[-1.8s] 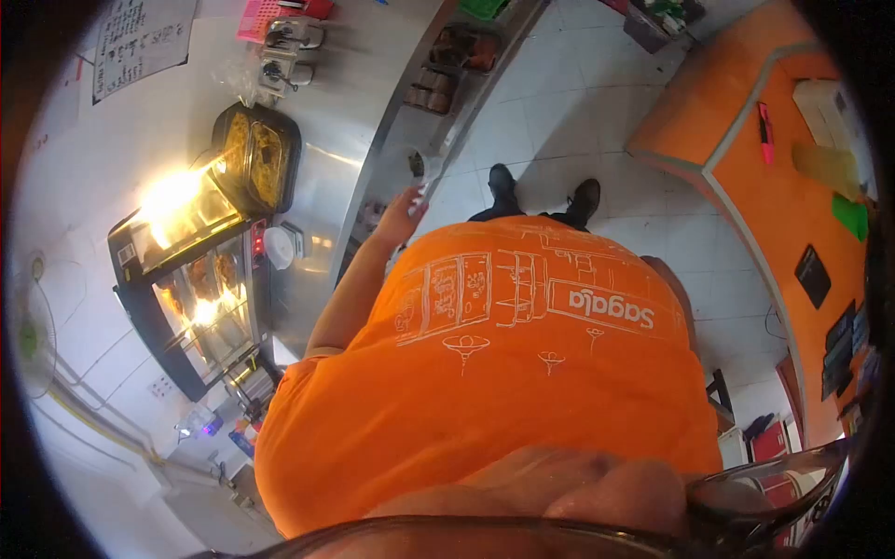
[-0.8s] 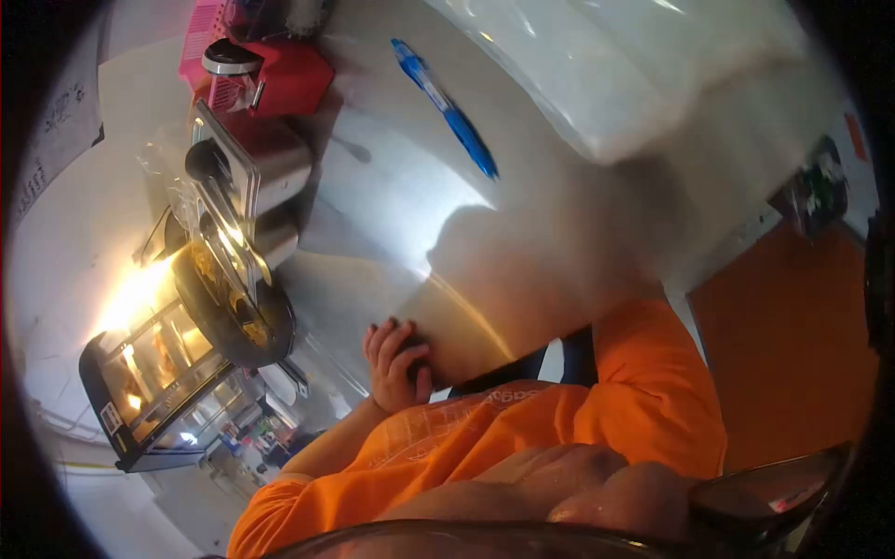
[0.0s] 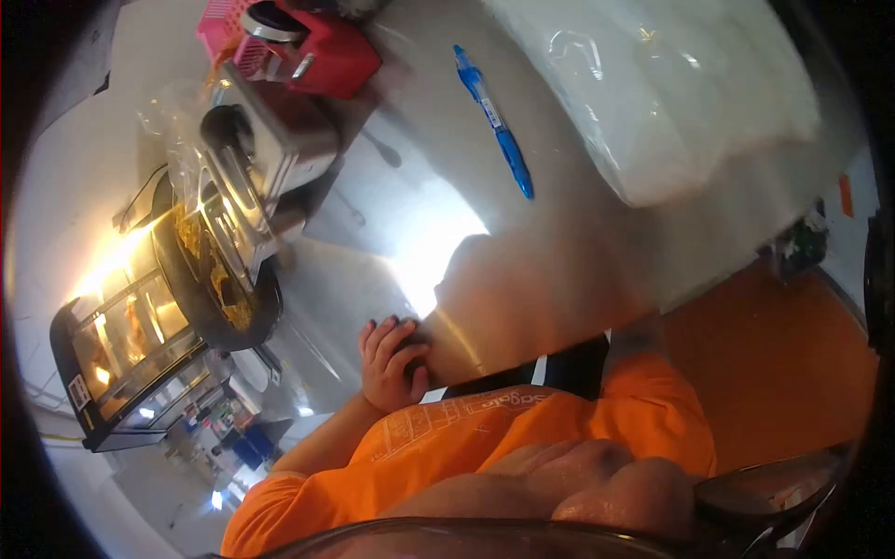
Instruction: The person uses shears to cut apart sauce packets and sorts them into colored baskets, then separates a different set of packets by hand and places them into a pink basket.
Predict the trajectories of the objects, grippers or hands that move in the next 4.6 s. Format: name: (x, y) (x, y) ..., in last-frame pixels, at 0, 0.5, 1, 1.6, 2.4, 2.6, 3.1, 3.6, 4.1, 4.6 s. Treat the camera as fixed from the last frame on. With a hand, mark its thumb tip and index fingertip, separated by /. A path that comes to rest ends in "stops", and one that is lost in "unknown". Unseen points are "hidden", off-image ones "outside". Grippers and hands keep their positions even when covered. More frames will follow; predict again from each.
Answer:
steel tray of sauce packets: hidden (649, 450) (471, 452) (352, 348) (332, 330) (323, 344) stops
strip of brown sauce packets: hidden hidden hidden hidden hidden hidden hidden (301, 380) (304, 382) (251, 451)
left hand: (421, 365)/(423, 347) (396, 388)/(399, 382) (331, 421)/(346, 401) (308, 397)/(316, 374) (308, 434)/(309, 417) (300, 424)/(288, 409) (287, 404)/(286, 399) (281, 402)/(281, 387) (297, 404)/(292, 398) (240, 466)/(231, 451)
right hand: (646, 234)/(641, 233) (685, 461)/(687, 451) (539, 469)/(539, 453) (453, 424)/(467, 385) (341, 363)/(327, 338) (353, 332)/(337, 308) (301, 421)/(287, 397) (253, 430)/(248, 409) (293, 420)/(273, 402) (219, 490)/(215, 480)

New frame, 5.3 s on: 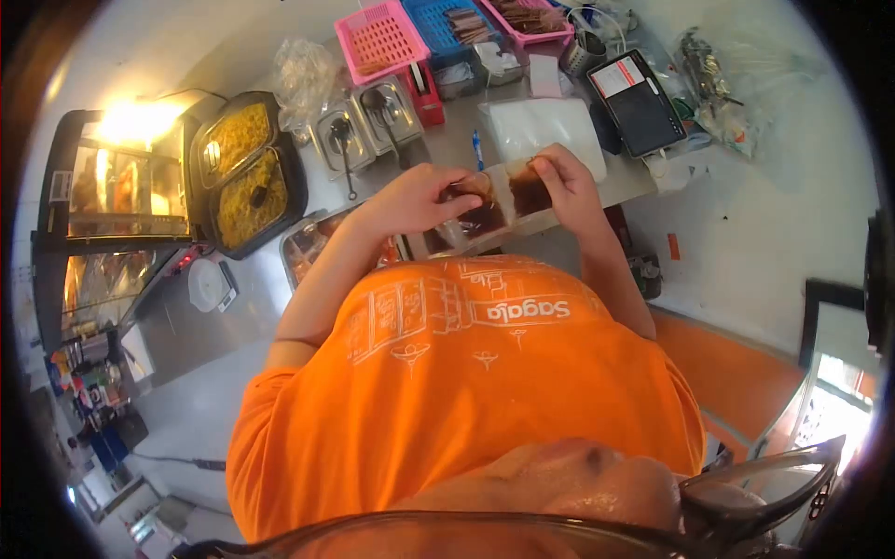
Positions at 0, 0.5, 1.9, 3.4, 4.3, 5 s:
pink-handled scissors: hidden hidden hidden (663, 556) (667, 552) outside
strip of brown sauce packets: (496, 200) (498, 196) (511, 371) hidden hidden (481, 503)
left hand: (476, 204)/(478, 189) (488, 195)/(486, 194) (524, 397)/(523, 387) (581, 467)/(578, 458) (560, 517)/(554, 512) (496, 505)/(498, 501)
right hand: (538, 162)/(533, 169) (514, 154)/(510, 167) (484, 469)/(486, 462) outside (658, 535)/(659, 540) outside/(644, 557)

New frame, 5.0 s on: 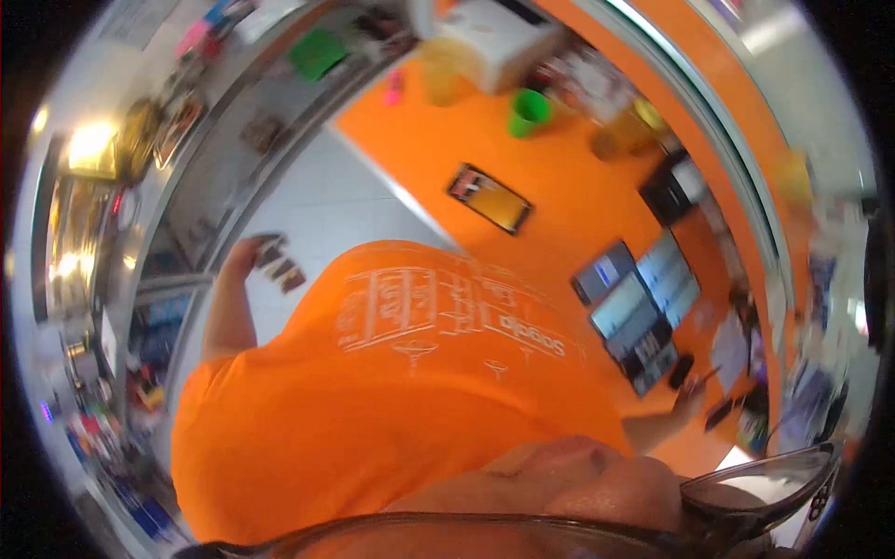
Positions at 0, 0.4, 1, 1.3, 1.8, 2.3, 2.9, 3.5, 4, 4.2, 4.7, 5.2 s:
pink-handled scissors: (702, 380) (305, 212) (201, 84) (177, 53) (161, 46) (160, 46) (167, 45) (177, 44) (180, 41) (179, 39) (181, 31) (168, 40)
strip of brown sauce packets: (278, 266) (213, 210) (158, 122) (158, 70) (160, 53) (165, 52) (171, 51) (174, 56) (181, 62) (180, 59) (171, 58) (173, 49)
left hand: (269, 238)/(278, 240) (208, 200)/(218, 189) (155, 122)/(152, 108) (156, 79)/(154, 66) (159, 59)/(157, 45) (164, 58)/(167, 43) (169, 54)/(174, 40) (174, 49)/(180, 36) (181, 50)/(188, 40) (173, 45)/(180, 38) (171, 54)/(172, 42) (171, 56)/(173, 40)
right hand: (706, 389)/(702, 380) (410, 213)/(413, 215) (236, 89)/(238, 83) (205, 56)/(200, 56) (183, 46)/(183, 47) (183, 47)/(185, 46) (189, 48)/(191, 47) (193, 49)/(194, 48) (190, 43)/(192, 39) (186, 51)/(190, 39) (193, 39)/(199, 34) (190, 44)/(195, 41)

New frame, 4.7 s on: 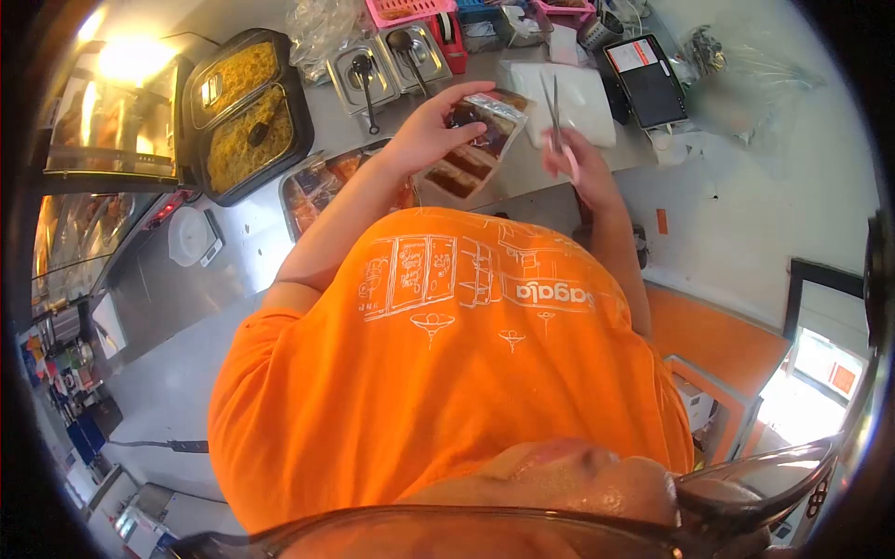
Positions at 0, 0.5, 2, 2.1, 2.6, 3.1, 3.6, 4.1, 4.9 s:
pink-handled scissors: (558, 134) (560, 179) (541, 187) (538, 184) (527, 169) (521, 159) (520, 148) (572, 168) (558, 198)
strip of brown sauce packets: (478, 143) (502, 134) (511, 171) (512, 171) (506, 161) (503, 166) (492, 139) (499, 128) (512, 158)
left hand: (482, 130)/(491, 87) (490, 154)/(508, 102) (504, 178)/(524, 134) (508, 174)/(527, 131) (502, 162)/(523, 119) (509, 171)/(531, 135) (501, 113)/(482, 92) (498, 144)/(505, 101) (501, 178)/(528, 129)
right hand: (545, 155)/(544, 135) (560, 207)/(552, 180) (537, 213)/(531, 192) (532, 211)/(526, 190) (520, 193)/(516, 175) (515, 177)/(511, 157) (501, 154)/(509, 130) (562, 196)/(558, 172) (556, 231)/(549, 206)

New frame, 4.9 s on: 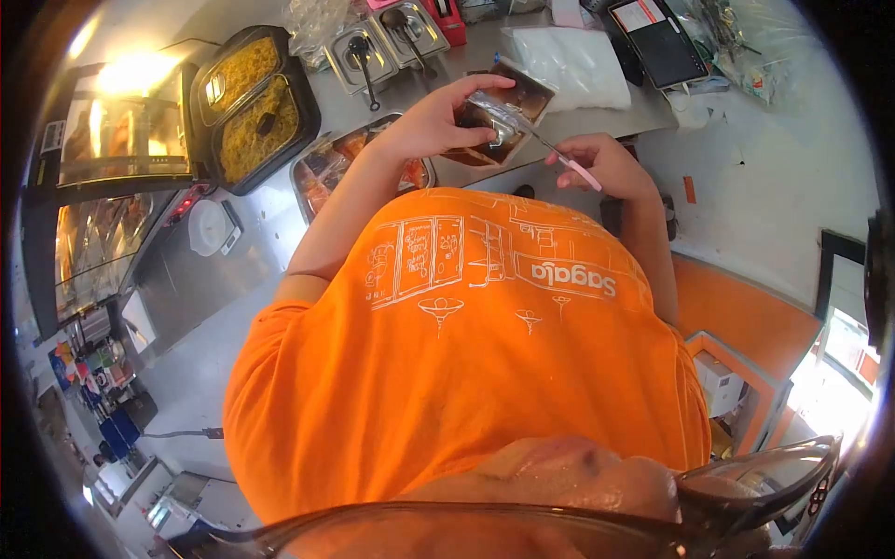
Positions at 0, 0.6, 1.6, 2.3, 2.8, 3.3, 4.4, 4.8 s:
pink-handled scissors: (559, 155) (537, 154) (540, 115) (583, 142) (549, 153) (527, 158) (489, 140) (580, 69)
strip of brown sauce packets: (501, 115) (501, 129) (485, 104) (491, 99) (493, 116) (483, 126) (483, 138) (478, 101)
left hand: (491, 137)/(514, 84) (489, 149)/(513, 99) (489, 96)/(485, 62) (476, 113)/(487, 71) (477, 133)/(500, 80) (469, 144)/(496, 89) (475, 144)/(492, 109) (478, 101)/(477, 82)
right hand: (559, 190)/(552, 165) (533, 182)/(530, 165) (512, 117)/(511, 96) (571, 164)/(562, 139) (557, 186)/(547, 160) (536, 186)/(534, 169) (498, 172)/(495, 146) (581, 89)/(585, 88)

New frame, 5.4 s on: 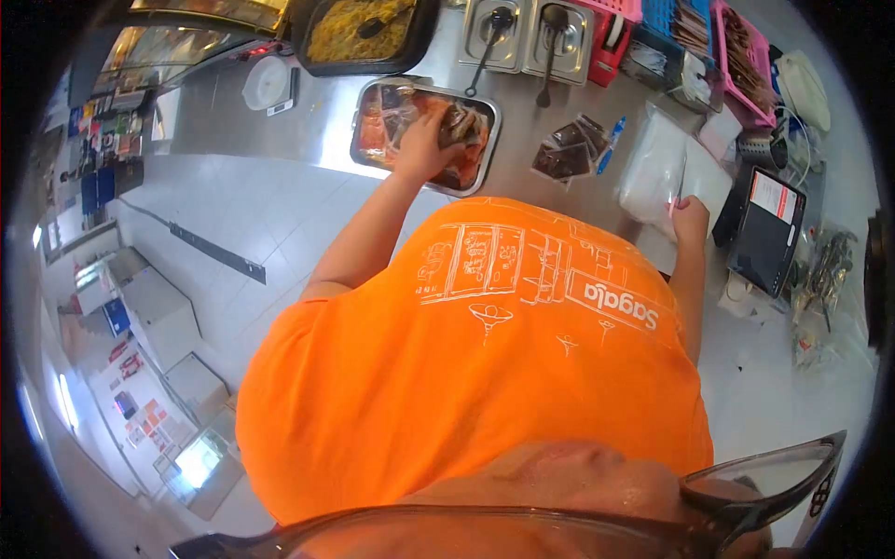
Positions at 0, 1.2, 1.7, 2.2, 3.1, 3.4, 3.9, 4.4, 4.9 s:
pink-handled scissors: (680, 193) (617, 240) (676, 194) (679, 204) (582, 263) (575, 262) (569, 251) (563, 245) (567, 207)
strip of brown sauce packets: (450, 126) (431, 128) (507, 156) (573, 182) (566, 192) (558, 192) (552, 195) (550, 207) (548, 198)
left hand: (459, 142)/(446, 109) (422, 130)/(427, 78) (500, 153)/(534, 127) (561, 185)/(601, 146) (554, 197)/(594, 162) (547, 196)/(588, 160) (545, 202)/(586, 167) (546, 212)/(584, 182) (555, 195)/(588, 172)
right hand: (672, 198)/(682, 210) (447, 117)/(444, 115) (667, 184)/(681, 186) (672, 205)/(679, 203) (570, 282)/(576, 250) (567, 279)/(570, 251) (564, 262)/(567, 235) (555, 254)/(557, 230) (562, 211)/(563, 189)

